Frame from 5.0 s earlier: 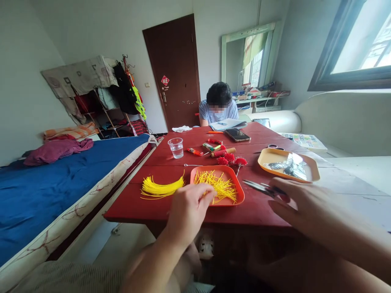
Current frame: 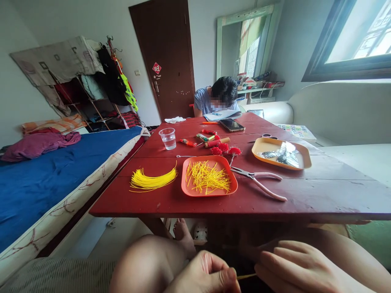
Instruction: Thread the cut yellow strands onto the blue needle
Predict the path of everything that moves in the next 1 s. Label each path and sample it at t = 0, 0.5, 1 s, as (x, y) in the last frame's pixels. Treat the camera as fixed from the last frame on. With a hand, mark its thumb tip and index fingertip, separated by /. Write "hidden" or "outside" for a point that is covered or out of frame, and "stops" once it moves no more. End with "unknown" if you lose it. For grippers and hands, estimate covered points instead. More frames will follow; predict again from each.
blue-handled needle: hidden (275, 253) (260, 248)
yellow strand: (246, 276) (240, 257) (240, 265)
left hand: (235, 272)/outside (230, 265)/(230, 273) (239, 268)/(239, 269)

